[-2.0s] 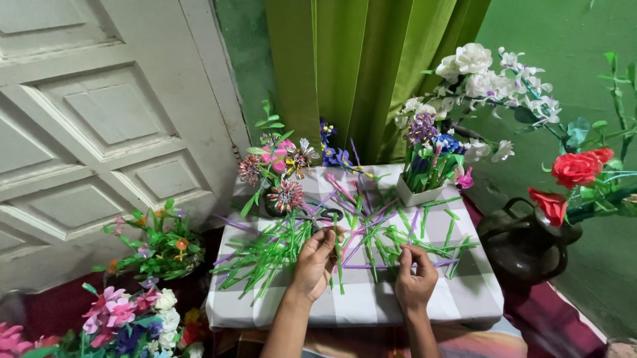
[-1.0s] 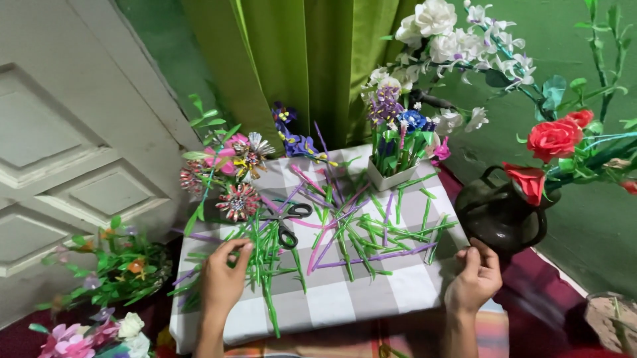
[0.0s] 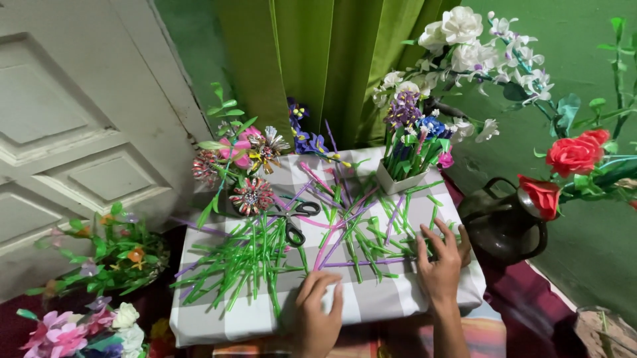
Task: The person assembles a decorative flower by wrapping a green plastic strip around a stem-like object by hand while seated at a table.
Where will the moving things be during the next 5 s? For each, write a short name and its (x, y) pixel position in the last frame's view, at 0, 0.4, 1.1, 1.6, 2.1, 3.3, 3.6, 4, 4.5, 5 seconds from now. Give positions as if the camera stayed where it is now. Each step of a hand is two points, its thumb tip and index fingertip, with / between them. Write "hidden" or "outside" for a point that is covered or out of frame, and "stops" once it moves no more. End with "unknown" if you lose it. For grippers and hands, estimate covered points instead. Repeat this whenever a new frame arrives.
green plastic strip with leafy tip: hidden hidden hidden (435, 251) (365, 247) (345, 234) (343, 201) (385, 95) (364, 76) (383, 88)
left hand: (338, 286)/(342, 281) (364, 267)/(357, 264) (357, 269)/(358, 266) (360, 270)/(357, 260) (361, 272)/(363, 260) (345, 264)/(345, 252) (349, 242)/(343, 225) (371, 145)/(370, 129) (348, 122)/(349, 111) (355, 128)/(358, 117)
right hand: (421, 239)/(422, 227) (431, 247)/(425, 245) (441, 243)/(437, 237) (443, 246)/(438, 239) (366, 273)/(363, 266) (347, 259)/(348, 245) (349, 232)/(347, 225) (380, 131)/(386, 127) (359, 127)/(363, 121) (379, 119)/(382, 116)

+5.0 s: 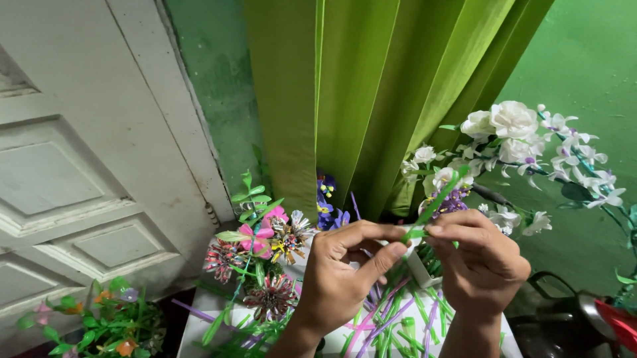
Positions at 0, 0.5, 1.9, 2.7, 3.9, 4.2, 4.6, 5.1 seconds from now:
green plastic strip with leafy tip: (437, 202) (420, 199) (446, 220) (443, 205) (429, 215) (441, 205) (435, 212) (442, 211)
left hand: (404, 250)/(406, 234) (394, 245)/(397, 232) (404, 254)/(408, 242) (401, 241)/(399, 231) (396, 244)/(399, 244) (400, 244)/(402, 239) (395, 248)/(398, 252) (400, 246)/(404, 240)
right hand: (429, 232)/(434, 232) (398, 255)/(404, 246) (410, 258)/(416, 245) (412, 240)/(418, 231) (406, 239)/(416, 230) (410, 234)/(415, 233) (403, 245)/(412, 247) (401, 235)/(417, 246)

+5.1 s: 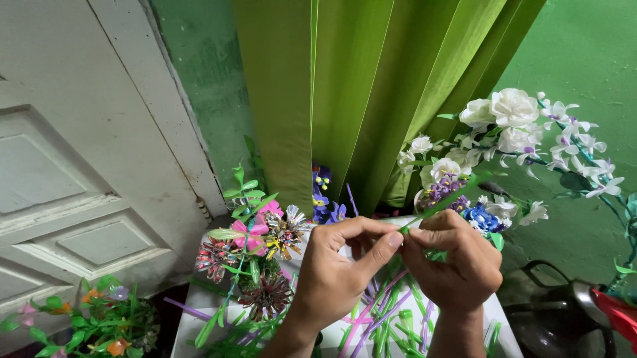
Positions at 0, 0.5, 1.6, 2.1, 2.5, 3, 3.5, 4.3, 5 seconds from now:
green plastic strip with leafy tip: (443, 203) (456, 209) (441, 197) (445, 202) (449, 218) (397, 239) (391, 245) (404, 237) (412, 241)
left hand: (399, 239)/(403, 233) (400, 229)/(406, 227) (404, 240)/(406, 234) (409, 243)/(407, 234) (413, 247)/(412, 240) (388, 232)/(397, 206) (391, 234)/(386, 218) (394, 228)/(397, 230) (396, 240)/(409, 223)
right hand: (400, 228)/(416, 239) (403, 234)/(413, 235) (413, 234)/(411, 230) (418, 242)/(415, 234) (447, 226)/(445, 211) (392, 251)/(390, 245) (390, 251)/(386, 246) (401, 237)/(399, 234) (407, 240)/(404, 232)

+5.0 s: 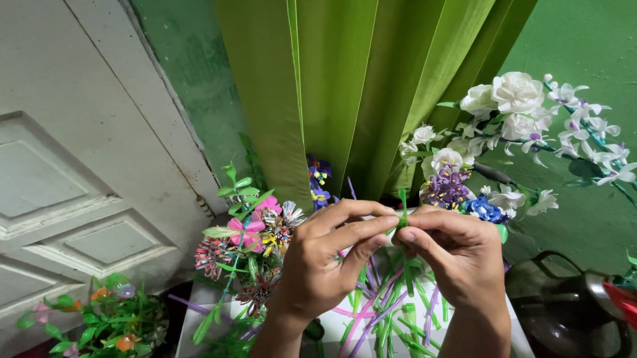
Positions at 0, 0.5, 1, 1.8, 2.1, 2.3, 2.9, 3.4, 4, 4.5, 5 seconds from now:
green plastic strip with leafy tip: (405, 237) (398, 240) (402, 244) (393, 242) (394, 245) (393, 247) (390, 244) (390, 244) (391, 243) (397, 232) (419, 211)
left hand: (385, 237)/(399, 219) (391, 234)/(393, 215) (391, 239)/(396, 225) (375, 237)/(390, 223) (379, 241)/(393, 225) (371, 235)/(391, 226) (378, 230)/(378, 228) (382, 234)/(377, 231) (384, 237)/(379, 230) (378, 229)/(375, 221) (401, 258)/(399, 252)
right hand: (401, 236)/(399, 227) (397, 247)/(388, 229) (402, 249)/(386, 236) (390, 246)/(379, 234) (392, 248)/(380, 232) (390, 252)/(377, 236) (390, 250)/(385, 234) (389, 253)/(386, 236) (392, 254)/(388, 240) (398, 239)/(395, 220) (421, 218)/(427, 202)

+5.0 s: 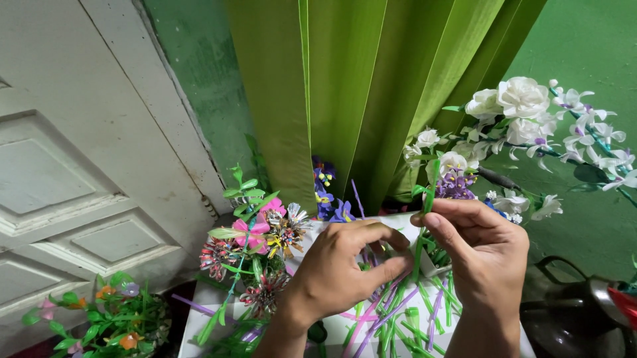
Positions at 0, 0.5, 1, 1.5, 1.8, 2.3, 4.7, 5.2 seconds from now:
green plastic strip with leafy tip: (425, 214) (422, 203) (399, 184) (356, 235) (252, 346) (256, 340) hidden hidden
left hand: (406, 261)/(405, 255) (404, 253)/(408, 242) (389, 238)/(389, 229) (339, 287)/(336, 286) outside outside unknown
right hand: (427, 220)/(432, 205) (440, 213)/(434, 204) (414, 232)/(402, 212) (485, 219)/(459, 209) (537, 252)/(507, 251) (509, 353)/(499, 347) (473, 317)/(472, 324) (426, 344)/(428, 334)

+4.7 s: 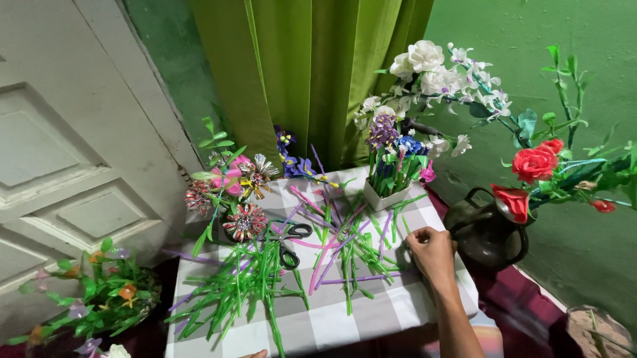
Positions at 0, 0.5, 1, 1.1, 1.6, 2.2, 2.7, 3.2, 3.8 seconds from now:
green plastic straw strip: hidden hidden hidden hidden hidden hidden (365, 241) (365, 236) (325, 142)
right hand: (412, 236)/(412, 243) (377, 262)/(379, 255) (358, 270)/(363, 273) (364, 265)/(369, 269) (329, 252)/(335, 242) (374, 236)/(375, 227) (356, 256)/(366, 260) (366, 229)/(364, 241) (327, 154)/(325, 148)

